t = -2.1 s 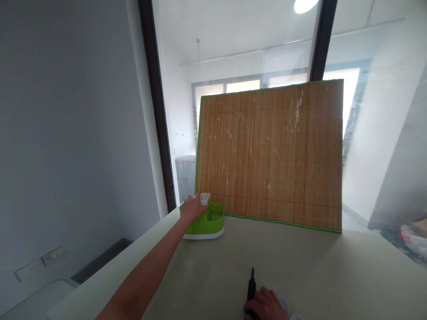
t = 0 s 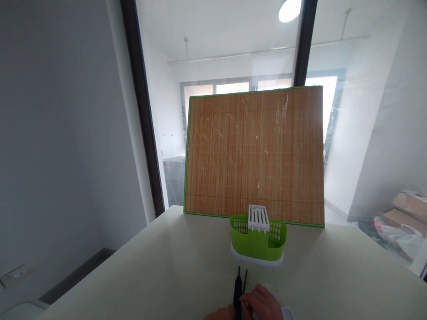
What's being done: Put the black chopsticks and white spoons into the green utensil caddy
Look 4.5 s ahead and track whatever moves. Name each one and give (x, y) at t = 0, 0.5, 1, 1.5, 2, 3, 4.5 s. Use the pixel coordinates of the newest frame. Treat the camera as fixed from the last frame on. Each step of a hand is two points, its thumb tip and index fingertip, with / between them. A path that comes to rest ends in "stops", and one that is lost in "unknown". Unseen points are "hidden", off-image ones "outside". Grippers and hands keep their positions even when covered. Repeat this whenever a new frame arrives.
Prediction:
pair of black chopsticks: (240, 286) (239, 290) (252, 287) (236, 290) (233, 255) (234, 272) (244, 212)
right hand: (247, 300)/(242, 304) (247, 302)/(241, 305) (247, 303)/(243, 305) (248, 300)/(243, 302) (234, 291)/(231, 276) (236, 290)/(236, 293) (240, 284)/(237, 287)

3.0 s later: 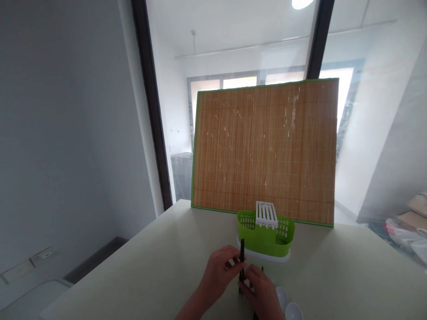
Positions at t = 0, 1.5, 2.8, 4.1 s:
pair of black chopsticks: (242, 265) (251, 208) (253, 212) (253, 212)
black chopsticks: (262, 271) (262, 271) (262, 271) (237, 279)
left hand: (243, 265)/(246, 263) (254, 204)/(253, 204) (254, 214)/(252, 212) (222, 298)/(227, 291)
right hand: (243, 282)/(243, 285) (248, 276)/(244, 279) (248, 279)/(245, 281) (253, 275)/(249, 273)

